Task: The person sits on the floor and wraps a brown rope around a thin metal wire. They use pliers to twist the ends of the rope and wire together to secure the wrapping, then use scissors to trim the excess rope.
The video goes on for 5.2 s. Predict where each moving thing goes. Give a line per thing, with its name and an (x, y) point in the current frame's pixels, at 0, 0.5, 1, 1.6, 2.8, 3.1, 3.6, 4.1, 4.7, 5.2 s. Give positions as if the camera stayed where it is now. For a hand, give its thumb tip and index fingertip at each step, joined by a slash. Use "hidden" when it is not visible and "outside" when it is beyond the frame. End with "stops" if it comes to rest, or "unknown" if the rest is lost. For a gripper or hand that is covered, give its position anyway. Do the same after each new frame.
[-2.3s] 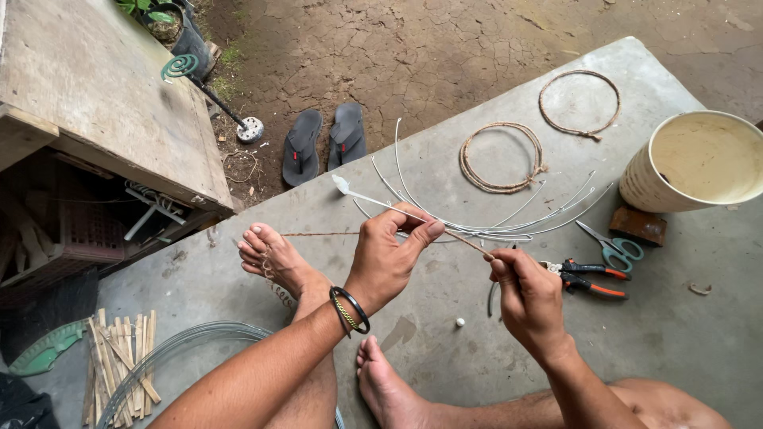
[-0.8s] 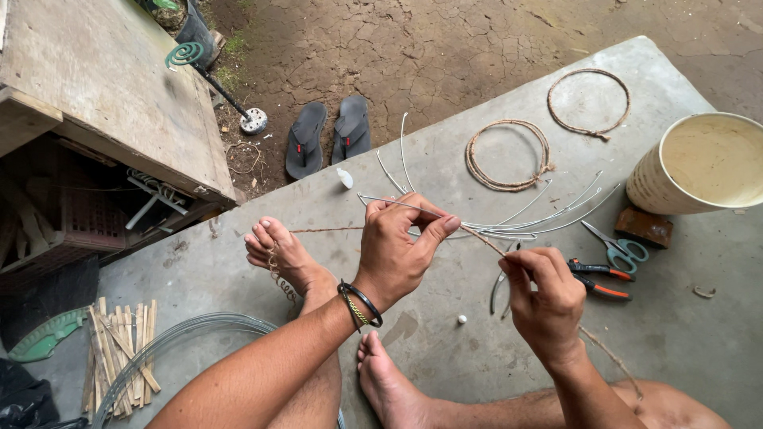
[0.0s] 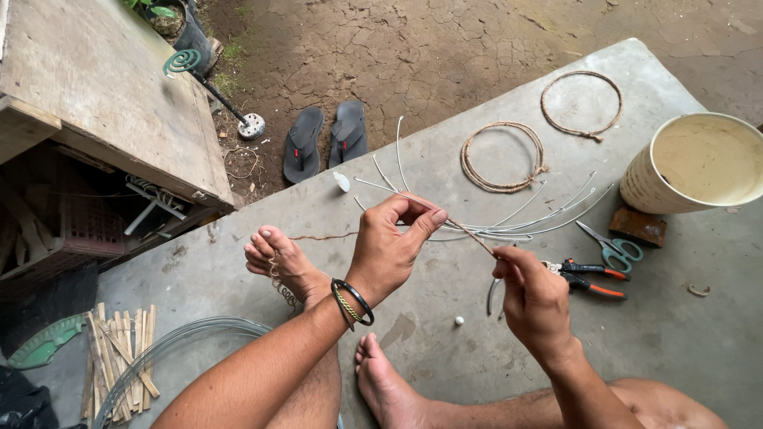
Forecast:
left hand: (442, 214)/(437, 217) (435, 223)/(432, 227) (456, 225)/(447, 227) (450, 214)/(444, 220) (432, 214)/(428, 217) (450, 214)/(441, 221) (440, 211)/(435, 216) (429, 207)/(432, 208) (436, 214)/(433, 213) (429, 211)/(428, 215)
right hand: (503, 262)/(500, 248) (495, 273)/(497, 263) (506, 264)/(499, 254) (511, 265)/(509, 256) (508, 272)/(496, 270) (502, 270)/(494, 256) (518, 263)/(520, 252) (509, 271)/(504, 260) (514, 269)/(521, 257) (515, 262)/(516, 259)

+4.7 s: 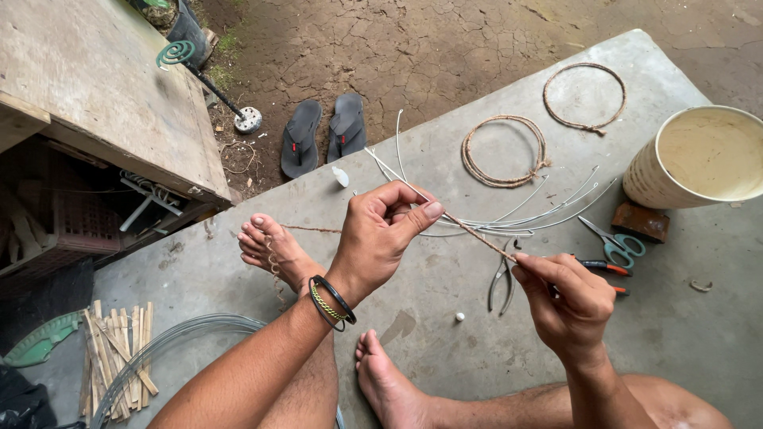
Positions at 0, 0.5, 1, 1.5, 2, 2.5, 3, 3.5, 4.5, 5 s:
thin metal wire wrapped in rope: (492, 245) (491, 244) (490, 244) (493, 254) (496, 233) (490, 239) (453, 251) (473, 236) (528, 238) (479, 259)
left hand: (438, 210)/(434, 209) (430, 207)/(429, 211) (437, 208)/(437, 201) (449, 213)/(444, 212) (454, 210)/(451, 207) (437, 205)/(436, 207) (426, 199)/(421, 203) (445, 208)/(441, 207) (471, 202)/(466, 211) (433, 210)/(427, 217)
right hand: (516, 265)/(522, 253) (517, 258)/(518, 255) (515, 269)/(514, 256) (515, 277)/(526, 266) (517, 256)/(520, 248) (520, 263)/(513, 252) (472, 281)/(472, 270) (489, 262)/(486, 256) (559, 250)/(567, 250) (507, 291)/(508, 276)

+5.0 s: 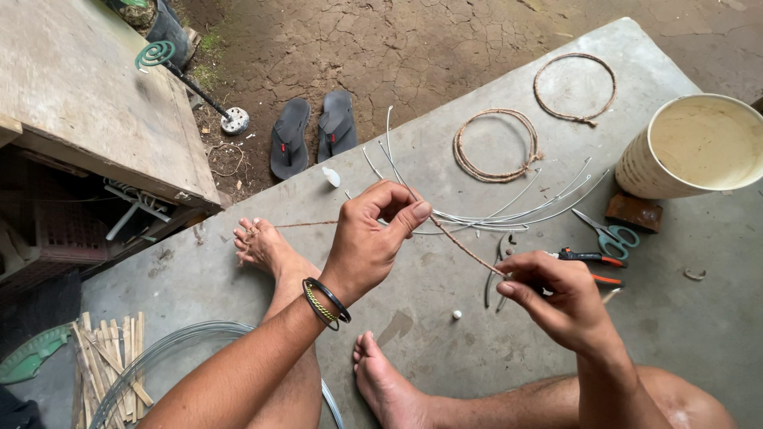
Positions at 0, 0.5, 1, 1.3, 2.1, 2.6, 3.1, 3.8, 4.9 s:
thin metal wire wrapped in rope: (475, 256) (480, 239) (463, 245) (481, 226) (463, 254) (473, 245) (494, 237) (485, 250) (484, 231)
left hand: (427, 208)/(421, 215) (427, 200)/(425, 204) (422, 191)/(414, 197) (430, 200)/(426, 204) (424, 200)/(423, 200) (441, 212)/(441, 202) (431, 203)/(434, 202) (426, 201)/(421, 201) (449, 214)/(444, 209)
right hand: (503, 288)/(503, 272) (500, 261)/(496, 260) (487, 270)/(483, 259) (501, 253)/(496, 244) (484, 287)/(482, 272) (501, 273)/(491, 260) (518, 259)/(523, 253) (514, 271)/(522, 265) (511, 256)/(507, 252)

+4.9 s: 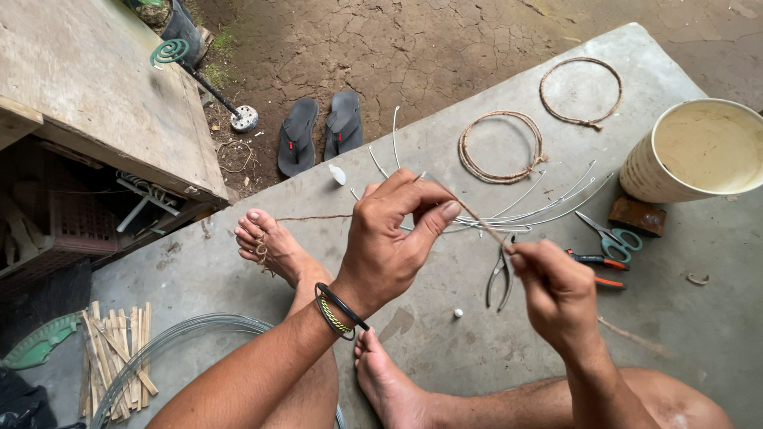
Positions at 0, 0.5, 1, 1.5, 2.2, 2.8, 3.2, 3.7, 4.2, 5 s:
thin metal wire wrapped in rope: (489, 230) (505, 228) (469, 251) (502, 235) (490, 255) (494, 212) (479, 229) (495, 229) (484, 250) (497, 242)
brown rope strand: (314, 217) (311, 218) (312, 216) (310, 217) (308, 214) (315, 213) (299, 216) (305, 260) (313, 255) (315, 253)
left hand: (454, 212)/(448, 207) (442, 206)/(442, 201) (446, 211)/(445, 200) (445, 207)/(443, 203) (436, 192)/(434, 193) (441, 191)/(441, 186) (427, 175)/(424, 181) (416, 207)/(420, 208) (408, 226)/(412, 227) (419, 237)/(422, 233)
right hand: (515, 256)/(512, 252) (536, 252)/(537, 246) (489, 280)/(479, 276) (526, 259)/(525, 251) (512, 295)/(520, 274) (517, 235)/(514, 223) (499, 252)/(504, 236) (522, 239)/(528, 234) (521, 266)/(513, 254) (534, 255)/(530, 245)

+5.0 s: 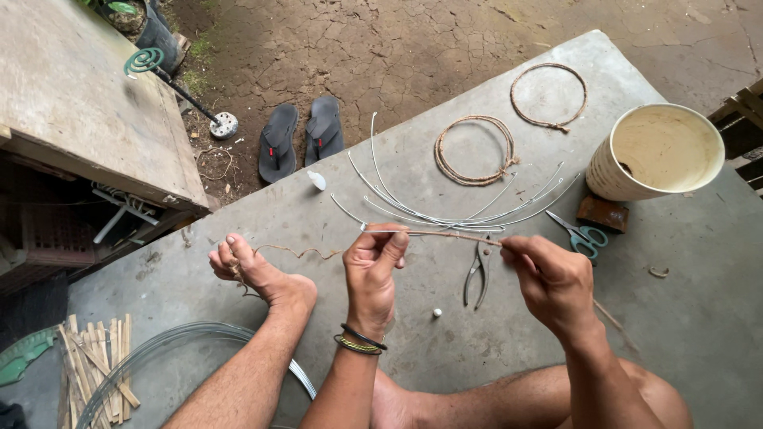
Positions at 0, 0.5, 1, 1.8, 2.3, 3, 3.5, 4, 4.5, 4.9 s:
thin metal wire wrapped in rope: (475, 238) (470, 255) (462, 269) (478, 249) (471, 268) (478, 270) (470, 283) (482, 249) (487, 249) (483, 285)
left hand: (401, 235)/(404, 232) (398, 235)/(401, 235) (401, 231)/(402, 233) (410, 238)/(411, 238) (403, 238)/(406, 241) (409, 238)/(411, 242) (413, 240)/(415, 238) (427, 247)/(424, 242) (420, 244)/(422, 240) (429, 243)/(429, 242)
right hand: (509, 250)/(505, 240) (499, 270)/(497, 261) (490, 290)/(491, 279) (513, 264)/(510, 253) (504, 288)/(500, 270) (512, 290)/(512, 274) (499, 309)/(499, 295) (514, 266)/(516, 259) (533, 264)/(526, 255) (504, 311)/(514, 310)

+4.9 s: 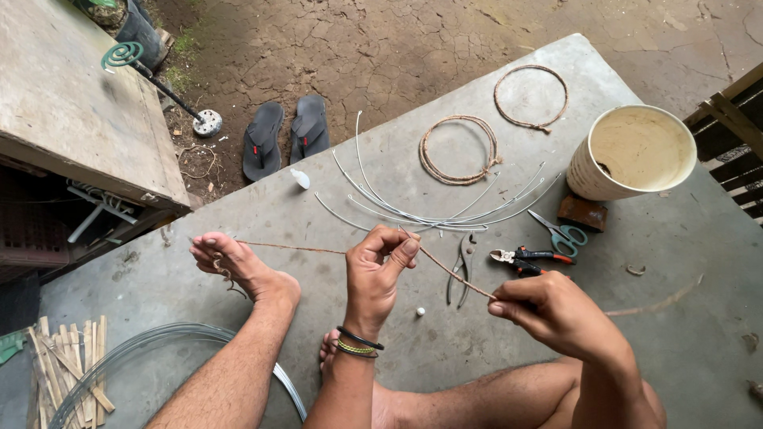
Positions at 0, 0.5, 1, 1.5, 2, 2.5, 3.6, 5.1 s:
thin metal wire wrapped in rope: (470, 285) (472, 261) (479, 259) (475, 252) (480, 263) (471, 256) (481, 284) (469, 282)
brown rope strand: (296, 247) (301, 252) (303, 246) (307, 246) (305, 247) (306, 250) (308, 247) (314, 252)
left hand: (416, 242)/(416, 241) (427, 241)/(428, 246) (437, 245)/(436, 244) (440, 249)/(438, 243) (431, 248)/(431, 247) (429, 246)/(429, 244) (442, 267)/(434, 266) (459, 280)/(452, 278)
right hand: (490, 310)/(500, 310) (499, 266)/(502, 262) (500, 275)/(508, 267) (497, 270)/(502, 262) (504, 281)/(507, 270) (494, 270)/(496, 262) (503, 300)/(508, 292) (477, 289)/(488, 283)

